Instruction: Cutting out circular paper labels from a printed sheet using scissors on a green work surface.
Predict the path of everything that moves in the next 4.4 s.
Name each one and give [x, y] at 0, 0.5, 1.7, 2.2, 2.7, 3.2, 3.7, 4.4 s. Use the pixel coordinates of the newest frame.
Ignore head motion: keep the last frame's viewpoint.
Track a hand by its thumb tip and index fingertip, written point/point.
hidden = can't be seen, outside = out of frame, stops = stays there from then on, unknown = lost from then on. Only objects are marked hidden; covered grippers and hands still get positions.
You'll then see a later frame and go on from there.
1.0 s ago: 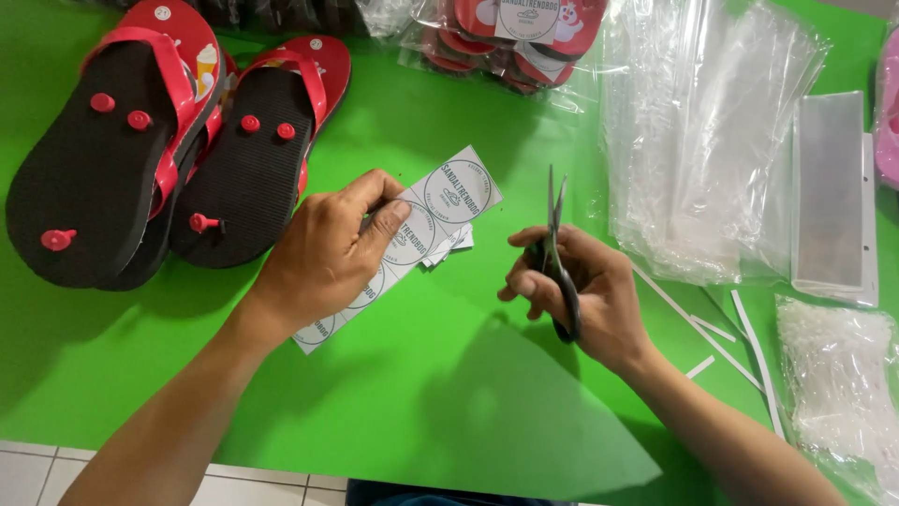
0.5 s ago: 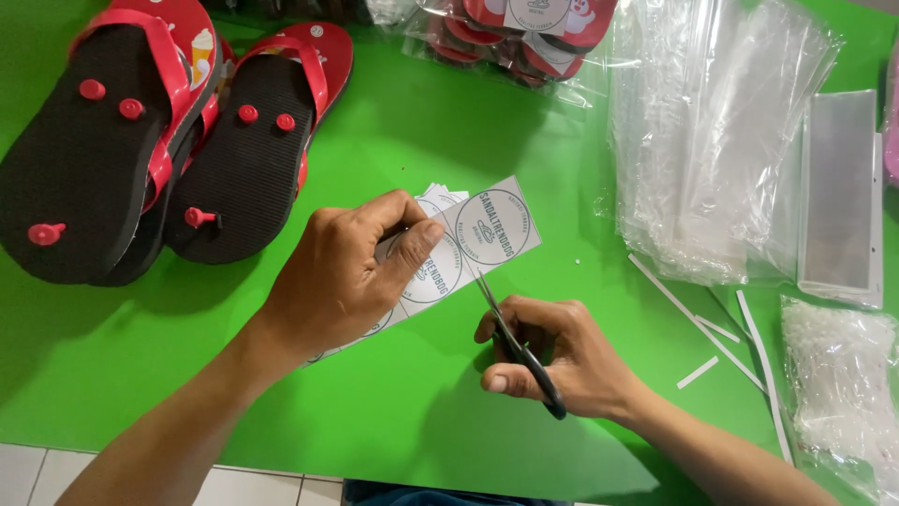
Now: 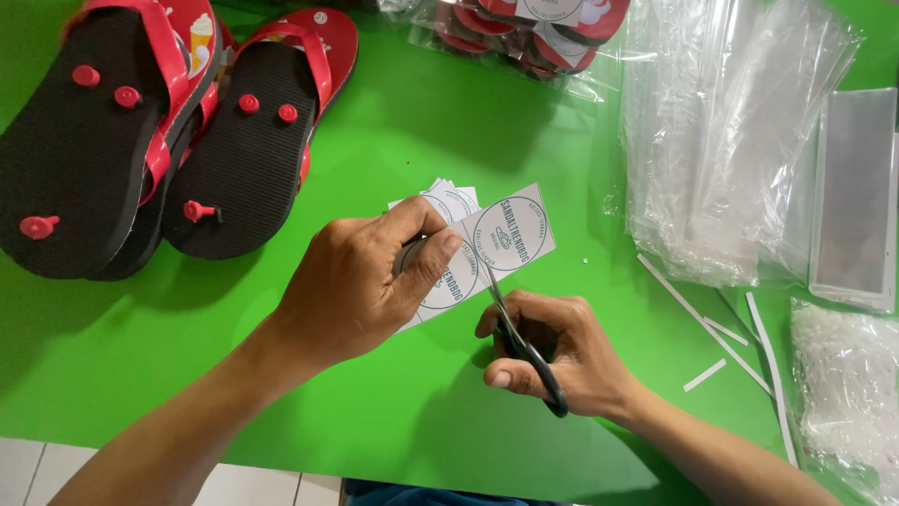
black-handled scissors: [511, 333] [511, 331] [509, 326] [508, 322] [507, 320] [508, 319] [507, 318] [504, 311]
right hand: [490, 376]/[484, 348] [487, 373]/[483, 345] [486, 366]/[486, 344] [482, 360]/[488, 343] [475, 356]/[491, 347] [480, 354]/[488, 338] [474, 350]/[489, 347] [467, 339]/[483, 335]

